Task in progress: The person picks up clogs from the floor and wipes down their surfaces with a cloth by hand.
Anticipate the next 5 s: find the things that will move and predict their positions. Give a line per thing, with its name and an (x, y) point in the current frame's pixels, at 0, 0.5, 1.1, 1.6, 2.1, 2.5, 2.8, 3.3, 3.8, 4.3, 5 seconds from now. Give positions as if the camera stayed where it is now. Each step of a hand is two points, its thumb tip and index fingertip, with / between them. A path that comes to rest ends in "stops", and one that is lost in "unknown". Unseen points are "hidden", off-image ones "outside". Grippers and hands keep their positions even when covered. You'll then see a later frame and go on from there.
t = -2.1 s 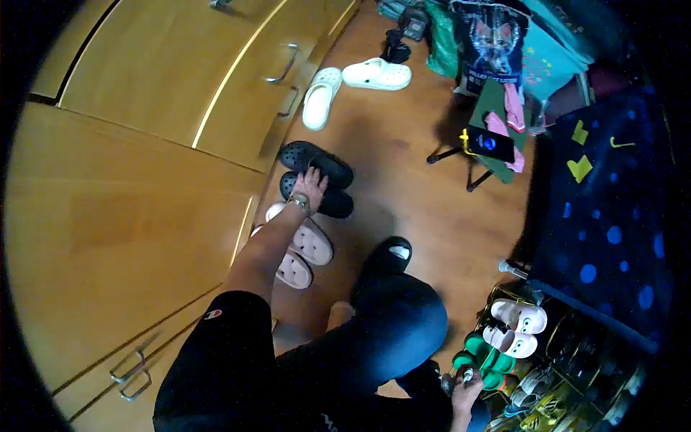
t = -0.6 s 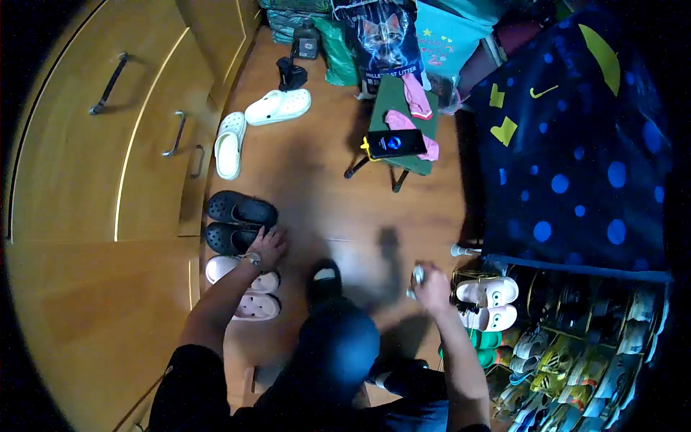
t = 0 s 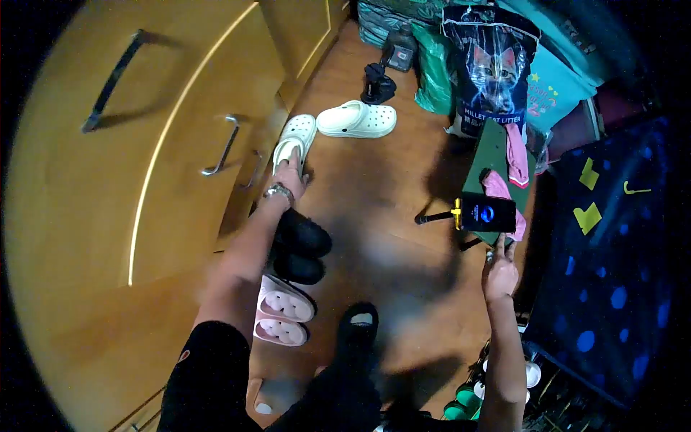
white clog: (294, 144) (301, 143) (299, 146) (313, 175) (517, 400) (446, 428) (426, 411) stops
white clog: (356, 120) (359, 120) (334, 157) (338, 210) (464, 405) (412, 418) (396, 401) (411, 379) stops
white wiping cloth: (490, 256) (491, 255) (490, 256) (457, 417) outside outside outside outside outside outside outside
left hand: (304, 179)/(291, 149) (353, 152)/(347, 124) (331, 160)/(315, 157) (314, 215)/(313, 198) (476, 422)/(492, 422) outside (414, 413)/(419, 412) outside outside outside/(444, 431) outside
right hand: (491, 255)/(505, 233) (493, 251)/(502, 231) (492, 256)/(504, 231) (453, 408)/(448, 413) outside outside outside outside outside outside outside

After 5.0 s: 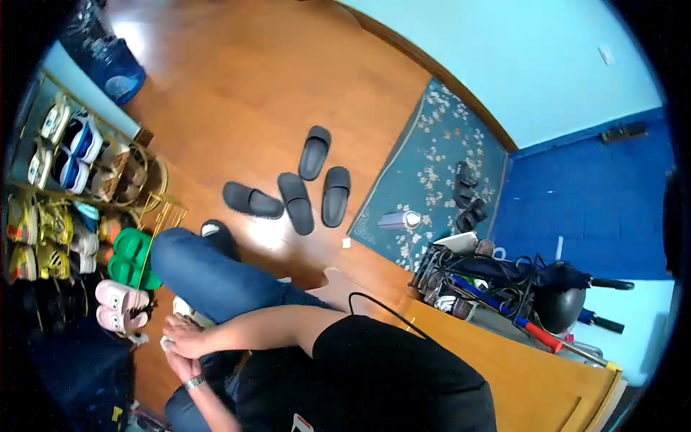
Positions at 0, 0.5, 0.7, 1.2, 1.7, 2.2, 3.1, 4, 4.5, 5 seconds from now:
white clog: (181, 307) (181, 307) (181, 307) (186, 298) (168, 292) (154, 333) (165, 345) (166, 347) (167, 359) (174, 351)
white wiping cloth: (168, 342) (149, 321) (141, 311) (120, 281) (119, 267) (147, 313) (150, 324) (148, 323) (155, 363) (150, 353)
left hand: (166, 341)/(170, 329) (151, 340)/(162, 314) (145, 335)/(158, 313) (188, 307)/(188, 307) (170, 294)/(174, 295) (165, 337)/(158, 330) (176, 350)/(172, 341) (169, 355)/(165, 341) (177, 352)/(169, 344) (186, 344)/(173, 336)
right hand: (172, 344)/(166, 330) (184, 339)/(179, 331) (150, 318)/(150, 317) (120, 283)/(120, 278) (120, 271)/(120, 266) (150, 320)/(143, 309) (148, 327)/(144, 322) (147, 326)/(142, 321) (162, 360)/(151, 366) (156, 350)/(150, 353)

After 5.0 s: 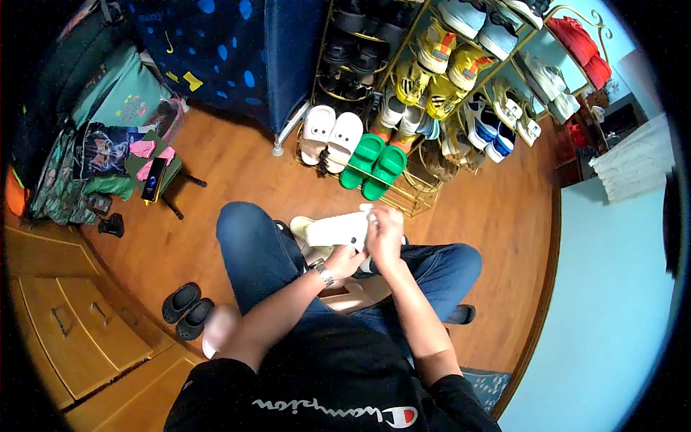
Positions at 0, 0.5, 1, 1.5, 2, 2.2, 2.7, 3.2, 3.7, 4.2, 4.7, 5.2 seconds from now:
white clog: (345, 229) (363, 223) (354, 224) (343, 222) (344, 216) (341, 220) (342, 223) (344, 221) (350, 212) (345, 212) (330, 217) (334, 217)
white wiping cloth: (369, 213) (331, 228) (338, 229) (375, 220) (372, 217) (355, 224) (376, 214) (374, 221) (348, 231) (339, 243) (369, 214) (380, 204)
left hand: (369, 252)/(369, 234) (367, 248)/(367, 231) (362, 245)/(363, 229) (365, 244)/(368, 234) (351, 243)/(364, 217) (343, 221)/(358, 230) (353, 229)/(358, 225) (330, 212)/(364, 214) (328, 209)/(360, 210) (308, 203)/(345, 203) (333, 210)/(341, 209) (332, 214)/(338, 211)
right hand: (374, 222)/(372, 214) (345, 232)/(339, 226) (340, 237)/(337, 232) (374, 222)/(372, 216) (373, 221)/(371, 213) (366, 223)/(362, 217) (376, 217)/(375, 210) (376, 224)/(376, 214) (347, 234)/(347, 225) (337, 243)/(336, 234) (367, 217)/(371, 209) (377, 198)/(381, 206)

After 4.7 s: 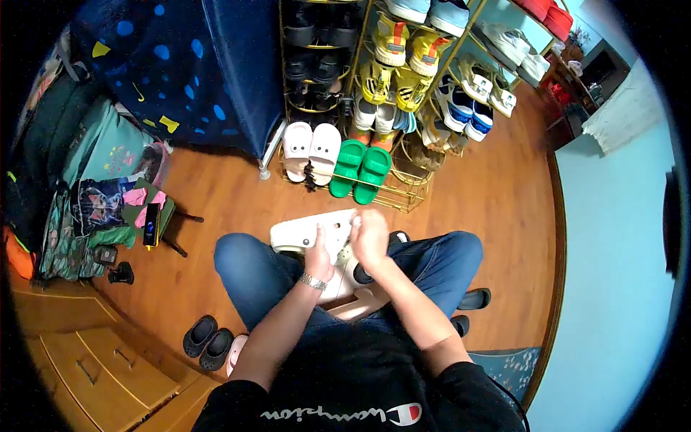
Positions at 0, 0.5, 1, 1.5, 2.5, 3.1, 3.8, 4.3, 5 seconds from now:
white wiping cloth: (355, 221) (363, 209) (327, 236) (373, 218) hidden (332, 230) hidden hidden (319, 233)
left hand: (320, 225)/(329, 222) (319, 229)/(326, 224) (312, 230)/(331, 224) (313, 224)/(331, 221) (328, 232)/(344, 225) (321, 226)/(346, 222) (308, 223)/(337, 216) stops
right hand: (354, 224)/(356, 216) (359, 204)/(365, 211) (331, 234)/(334, 231) (369, 212)/(376, 217) (351, 219)/(354, 218) (335, 235)/(335, 225) (339, 236)/(343, 239) (356, 221)/(360, 226) (319, 234)/(323, 231)

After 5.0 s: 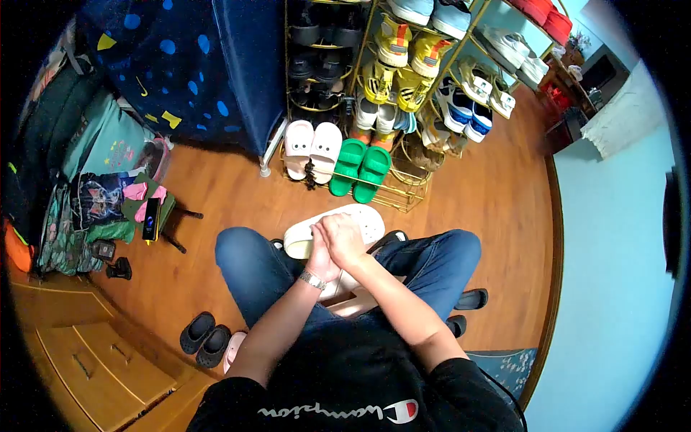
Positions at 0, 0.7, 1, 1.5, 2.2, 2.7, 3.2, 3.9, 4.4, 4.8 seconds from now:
white clog: (334, 224) (332, 234) (325, 231) (331, 235) (357, 225) (350, 239) (348, 249) (343, 242) stops
white wiping cloth: (321, 228) (374, 218) (365, 220) (381, 213) (401, 204) (357, 217) (359, 218) (345, 240) (335, 256) (336, 255)
left hand: (310, 224)/(340, 217) (346, 238)/(349, 217) (352, 255)/(352, 227) (341, 249)/(346, 223) (357, 253)/(355, 236) (357, 253)/(356, 227) (356, 265)/(359, 235) (349, 264)/(355, 235) (306, 225)/(349, 225) (308, 225)/(351, 224)
right hand: (320, 229)/(325, 226) (367, 213)/(374, 209) (366, 216)/(369, 213) (364, 212)/(364, 206) (384, 200)/(391, 204) (357, 224)/(362, 218) (355, 219)/(362, 213) (348, 244)/(345, 239) (334, 259)/(337, 254) (334, 258)/(338, 255)

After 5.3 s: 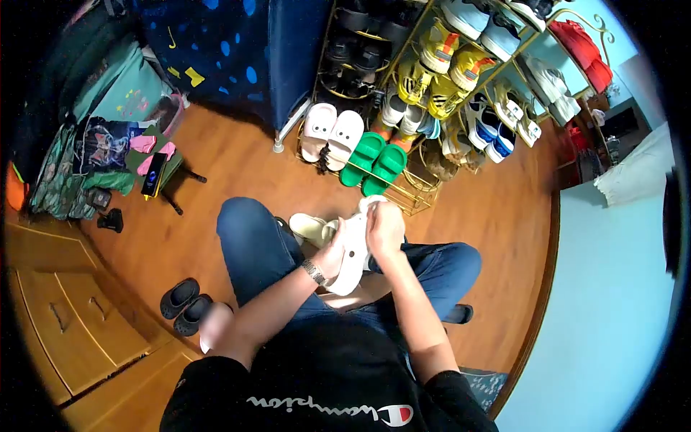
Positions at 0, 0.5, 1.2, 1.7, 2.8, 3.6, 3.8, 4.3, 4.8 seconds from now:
white clog: (354, 243) (357, 223) (358, 237) (356, 229) (353, 235) (365, 236) (362, 226) (358, 238) (369, 247)
white wiping cloth: (371, 210) (349, 243) (375, 214) (393, 194) (395, 210) (404, 207) (379, 233) (384, 198) (406, 204)
left hand: (339, 216)/(367, 218) (347, 217)/(361, 216) (345, 218)/(364, 221) (359, 237)/(364, 222) (365, 253)/(376, 239) (362, 251)/(367, 237) (356, 235)/(361, 224) (354, 232)/(362, 223) (358, 244)/(371, 234)
right hand: (370, 209)/(375, 210) (352, 240)/(357, 240) (378, 217)/(379, 217) (392, 197)/(397, 198) (397, 213)/(400, 216) (404, 209)/(407, 211) (377, 233)/(381, 234) (383, 210)/(387, 208) (399, 201)/(397, 206)

